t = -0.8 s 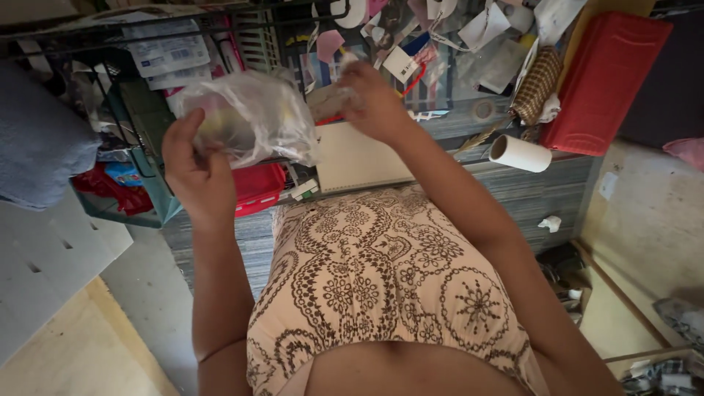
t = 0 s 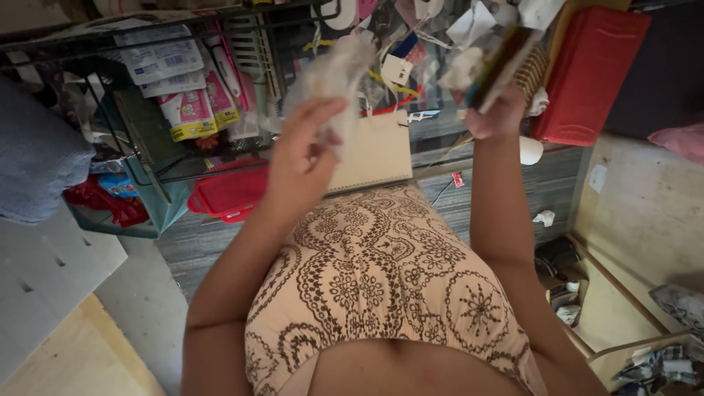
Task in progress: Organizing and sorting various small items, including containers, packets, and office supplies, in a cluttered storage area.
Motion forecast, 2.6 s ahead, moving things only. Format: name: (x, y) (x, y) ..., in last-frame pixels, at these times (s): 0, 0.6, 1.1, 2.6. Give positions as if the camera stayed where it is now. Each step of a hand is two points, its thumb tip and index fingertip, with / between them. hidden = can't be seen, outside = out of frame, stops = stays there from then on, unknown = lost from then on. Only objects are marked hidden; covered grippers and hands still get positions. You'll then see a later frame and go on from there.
clear plastic bag: (328, 88) (334, 129) (360, 175) (335, 130)
flat packets with crumpled paper: (492, 68) (356, 136) hidden hidden
left hand: (324, 151)/(341, 105) (350, 156)/(344, 108) (331, 168)/(346, 143) (334, 179)/(329, 151)
right hand: (492, 78)/(484, 55) (374, 135)/(354, 116) (380, 173)/(369, 162) (439, 45)/(417, 20)

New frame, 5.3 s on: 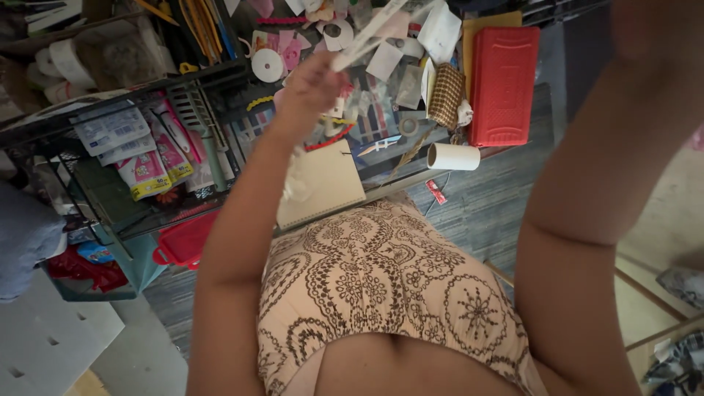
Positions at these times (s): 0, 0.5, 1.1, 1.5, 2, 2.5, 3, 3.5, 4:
white ribbon: (368, 35) (366, 84) (324, 72) (364, 81) (310, 121) (258, 104) (283, 71) hidden hidden
left hand: (340, 75)/(347, 65) (366, 64)/(360, 69) (264, 82)/(263, 81) (339, 111)/(342, 104) (262, 92)/(307, 82) (215, 81)/(228, 87) (283, 107)/(270, 70) (275, 115)/(278, 74) (120, 0)/outside
right hand: (631, 33)/(627, 7) (365, 116)/(359, 9) (364, 71)/(370, 86) (356, 46)/(349, 77) (294, 113)/(284, 100) (285, 131)/(284, 102) (294, 92)/(273, 91) (284, 94)/(275, 89) (331, 93)/(317, 78)

